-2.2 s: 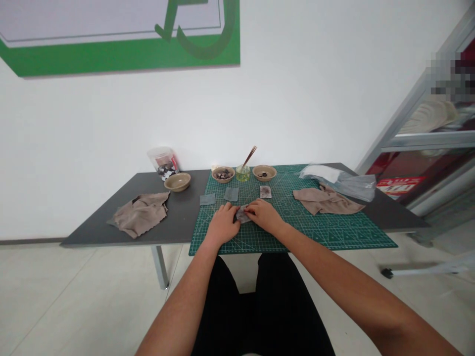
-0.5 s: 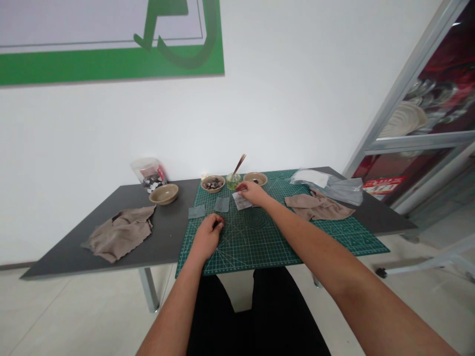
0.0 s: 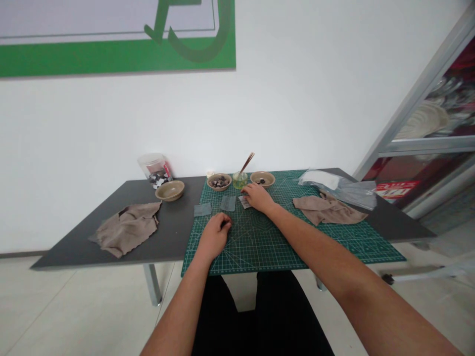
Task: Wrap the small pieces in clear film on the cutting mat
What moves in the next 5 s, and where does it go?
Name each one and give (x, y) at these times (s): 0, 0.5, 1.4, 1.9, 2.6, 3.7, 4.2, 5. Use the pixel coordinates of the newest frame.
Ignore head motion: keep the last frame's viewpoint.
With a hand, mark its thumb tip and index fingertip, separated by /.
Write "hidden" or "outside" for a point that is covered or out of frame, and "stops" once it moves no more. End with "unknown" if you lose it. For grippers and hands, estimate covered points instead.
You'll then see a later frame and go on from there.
small clear film packet: (228, 203) (228, 205) (235, 210) (245, 206) (243, 206) (236, 207) stops
left hand: (229, 224)/(231, 225) (230, 227)/(232, 228) (231, 221)/(228, 223) (236, 211)/(234, 210) (232, 213)/(230, 206) (235, 217)/(233, 209) stops
right hand: (245, 196)/(241, 194) (224, 212)/(222, 201) (238, 206)/(237, 205) (242, 205)/(239, 202) (238, 208)/(239, 204) (235, 212)/(236, 215) stops

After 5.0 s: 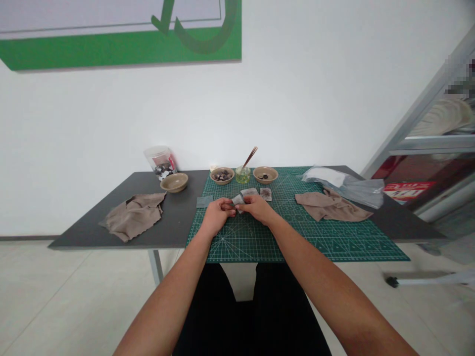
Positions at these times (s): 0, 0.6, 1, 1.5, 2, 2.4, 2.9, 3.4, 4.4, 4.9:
left hand: (235, 213)/(233, 205) (237, 217)/(237, 193) (235, 208)/(234, 204) (235, 209)/(235, 209) (235, 209)/(234, 210) (236, 209)/(234, 210) (232, 204)/(231, 198) (229, 208)/(230, 200) (231, 206)/(230, 205) (231, 208)/(230, 207)
right hand: (235, 207)/(235, 208) (234, 204)/(239, 208) (237, 205)/(233, 204) (237, 204)/(234, 203) (237, 205)/(235, 203) (236, 206)/(236, 204) (236, 205)/(243, 193) (238, 206)/(240, 202) (234, 206)/(226, 199) (235, 208)/(229, 202)

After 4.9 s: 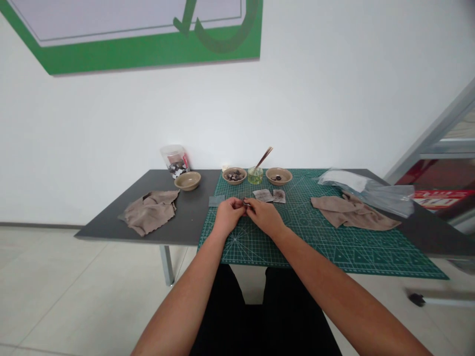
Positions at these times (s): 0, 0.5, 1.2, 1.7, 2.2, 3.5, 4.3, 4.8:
left hand: (245, 208)/(244, 208) (245, 208)/(245, 207) (244, 207)/(243, 207) (243, 207)/(242, 207) (243, 207)/(241, 206) (244, 205)/(241, 207) (243, 203)/(240, 205) (242, 200)/(239, 195)
right hand: (248, 208)/(242, 201) (248, 207)/(244, 201) (248, 208)/(241, 200) (247, 208)/(239, 199) (247, 208)/(237, 198) (249, 207)/(238, 197) (250, 204)/(241, 196) (254, 200)/(250, 193)

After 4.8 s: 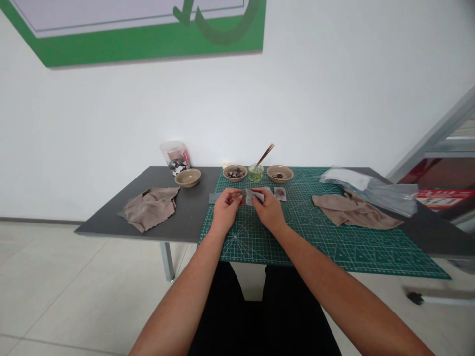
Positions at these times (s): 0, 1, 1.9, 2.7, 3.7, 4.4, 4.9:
small clear film packet: (252, 197) (242, 201) (245, 201) (244, 201) (246, 209) (252, 210) (245, 212)
left hand: (243, 197)/(241, 193) (243, 203)/(240, 208) (244, 201)/(243, 205) (245, 203)/(243, 208) (241, 198)/(239, 194) (243, 202)/(248, 200) (245, 217)/(249, 212)
right hand: (256, 197)/(252, 190) (248, 206)/(239, 197) (251, 204)/(243, 195) (249, 208)/(238, 198) (247, 209)/(247, 195) (253, 200)/(254, 195) (248, 209)/(247, 206)

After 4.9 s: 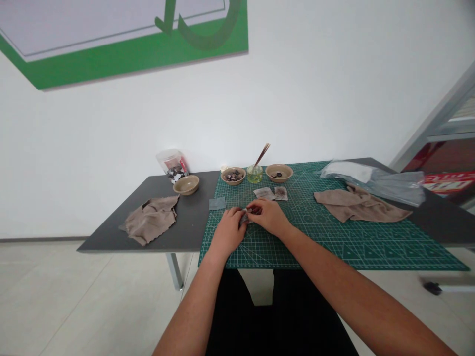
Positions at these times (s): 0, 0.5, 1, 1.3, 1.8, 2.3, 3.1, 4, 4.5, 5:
small clear film packet: (246, 217) (246, 218) (245, 217) (246, 217) (244, 219) (242, 220) (244, 218) (242, 219) (243, 220) (256, 211)
left hand: (246, 222)/(250, 216) (243, 221)/(248, 214) (240, 221)/(247, 214) (240, 222)/(246, 214) (239, 222)/(246, 215) (239, 222)/(246, 216) (237, 222)/(244, 208) (241, 222)/(248, 210) (230, 211)/(230, 210) (228, 212)/(226, 213)
right hand: (248, 213)/(247, 210) (250, 218)/(251, 221) (251, 217)/(251, 219) (252, 215)/(251, 218) (250, 215)/(249, 216) (246, 221)/(244, 221) (250, 221)/(249, 222) (246, 214)/(247, 206) (246, 227)/(244, 215) (254, 214)/(252, 206)

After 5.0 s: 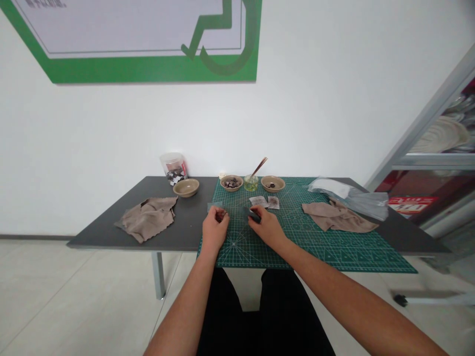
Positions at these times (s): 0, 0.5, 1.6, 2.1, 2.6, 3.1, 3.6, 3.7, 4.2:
small clear film packet: (254, 215) (232, 200) hidden (239, 201) stops
small clear film packet: (215, 205) (215, 205) (213, 203) (238, 211) (245, 214) (248, 209) (248, 205) (246, 205) (240, 211)
left hand: (228, 215)/(225, 215) (209, 209)/(207, 212) (210, 210)/(208, 211) (231, 213)/(226, 212) (234, 215)/(231, 212) (236, 216)/(233, 214) (237, 217)/(234, 215) stops
right hand: (251, 218)/(249, 211) (233, 204)/(236, 194) (217, 198)/(216, 194) (243, 205)/(242, 198) (242, 210)/(239, 208) (244, 206)/(246, 207) (246, 201)/(246, 204) (245, 204)/(245, 205) (239, 212)/(241, 206)

